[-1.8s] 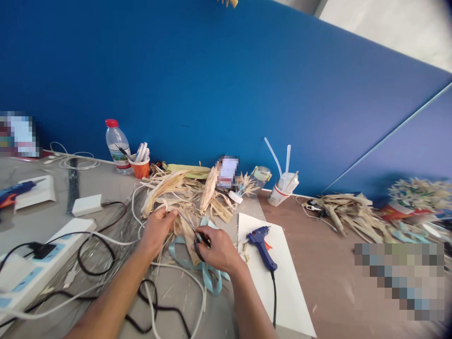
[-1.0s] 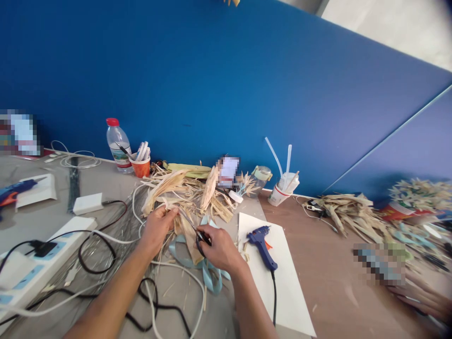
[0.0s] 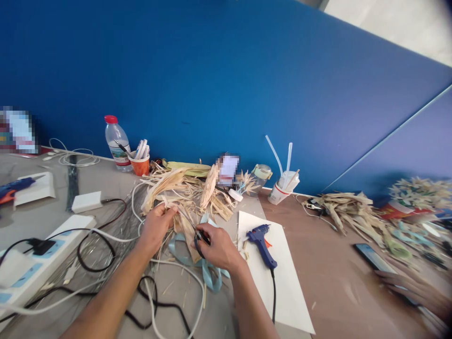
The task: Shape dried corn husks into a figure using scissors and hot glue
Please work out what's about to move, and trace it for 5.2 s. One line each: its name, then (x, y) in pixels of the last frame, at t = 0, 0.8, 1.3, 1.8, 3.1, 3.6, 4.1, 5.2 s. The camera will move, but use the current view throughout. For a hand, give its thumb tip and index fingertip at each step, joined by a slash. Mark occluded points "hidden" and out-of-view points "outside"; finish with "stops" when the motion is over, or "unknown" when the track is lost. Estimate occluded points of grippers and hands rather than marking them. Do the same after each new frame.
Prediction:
black-handled scissors: (198, 234) (199, 233) (200, 234) (201, 233) (198, 234) (199, 234) (209, 224) (217, 221)
broad dried corn husk piece: (189, 234) (189, 233) (190, 234) hidden (190, 235) (191, 236) (191, 236) (195, 246)
right hand: (198, 242)/(194, 231) (201, 241)/(194, 231) (204, 241)/(195, 231) (200, 241)/(197, 231) (198, 242)/(194, 231) (200, 241)/(194, 231) (207, 230)/(205, 219) (220, 228)/(217, 217)

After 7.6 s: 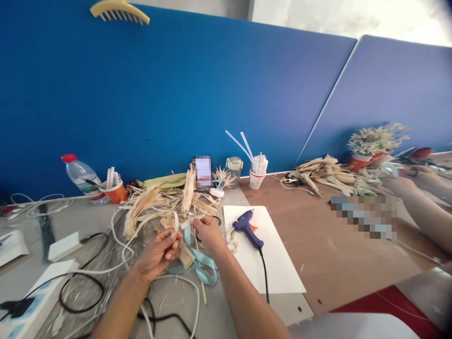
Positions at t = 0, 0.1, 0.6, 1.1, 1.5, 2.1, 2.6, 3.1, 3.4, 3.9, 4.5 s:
right hand: (193, 219)/(194, 227) (192, 221)/(194, 228) (191, 224)/(195, 234) (190, 224)/(192, 234) (190, 224)/(192, 233) (189, 225)/(192, 234) (187, 226)/(190, 234) (187, 226)/(191, 233) (187, 225)/(191, 233) (187, 229)/(189, 234) (191, 227)/(188, 230)

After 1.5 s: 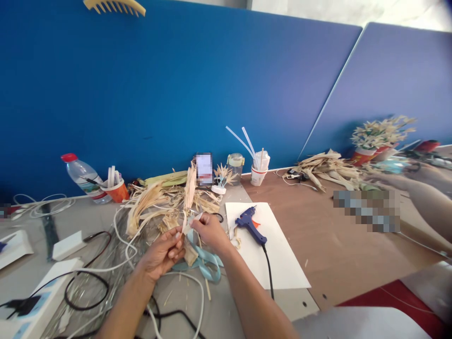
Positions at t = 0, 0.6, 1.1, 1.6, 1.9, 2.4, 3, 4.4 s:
small corn husk figure on a thin stem: (184, 223) (185, 224) (185, 223) (185, 224) (185, 223) (185, 223) (182, 222) (166, 217)
narrow corn husk strip: (194, 220) (193, 221) (194, 221) (193, 220) (192, 220) (193, 220) (188, 218) (171, 213)
left hand: (183, 234)/(183, 234) (183, 234)/(181, 234) (182, 234)/(179, 237) (183, 235)/(181, 235) (183, 233)/(180, 234) (184, 233)/(180, 233) (181, 230)/(179, 230) (167, 227)/(164, 227)
right hand: (192, 221)/(195, 230) (191, 223)/(194, 231) (190, 224)/(193, 231) (190, 223)/(193, 230) (189, 223)/(193, 230) (190, 226)/(192, 231) (193, 225)/(190, 227) (244, 225)/(248, 219)

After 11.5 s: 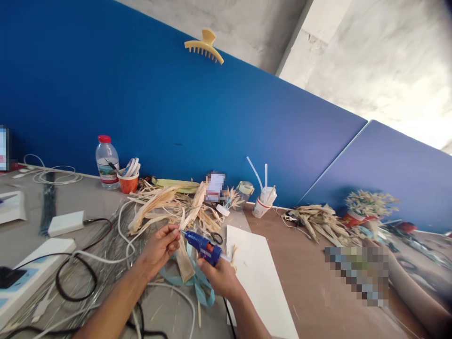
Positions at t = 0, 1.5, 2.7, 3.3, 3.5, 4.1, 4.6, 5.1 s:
blue hot glue gun: (203, 248) (228, 238) (253, 264) stops
small corn husk figure on a thin stem: (183, 222) (183, 223) (188, 227) (191, 233) (191, 232) (191, 232) (191, 234) (190, 236)
narrow corn husk strip: (189, 218) (189, 219) (192, 222) (198, 228) (199, 228) (199, 228) (198, 232) (197, 234)
left hand: (182, 230)/(178, 231) (182, 231)/(179, 231) (186, 236)/(184, 233) (189, 238)/(189, 236) (189, 239)/(191, 236) (190, 237)/(189, 237) (189, 239)/(189, 240) (185, 239)/(187, 239)
right hand: (201, 259)/(199, 262) (223, 248)/(223, 245) (188, 235)/(189, 235) (187, 237)/(191, 237) (187, 236)/(192, 236) (189, 236)/(192, 236) (189, 237)/(192, 238) (188, 238)/(188, 240)

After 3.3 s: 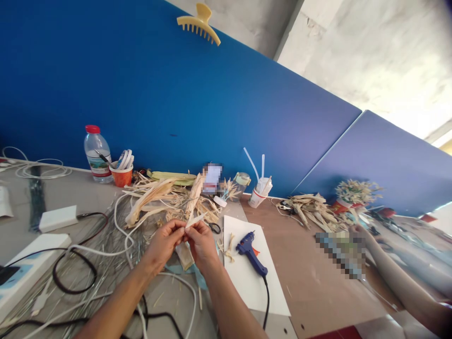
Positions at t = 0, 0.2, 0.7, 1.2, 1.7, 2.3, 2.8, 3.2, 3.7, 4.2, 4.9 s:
left hand: (188, 229)/(188, 227) (188, 230)/(190, 227) (189, 228)/(188, 228) (188, 230)/(187, 231) (184, 231)/(186, 230) (190, 231)/(191, 236) (188, 226)/(184, 235) (191, 230)/(186, 239) (192, 230)/(188, 238) (190, 230)/(193, 226) (185, 229)/(190, 223)

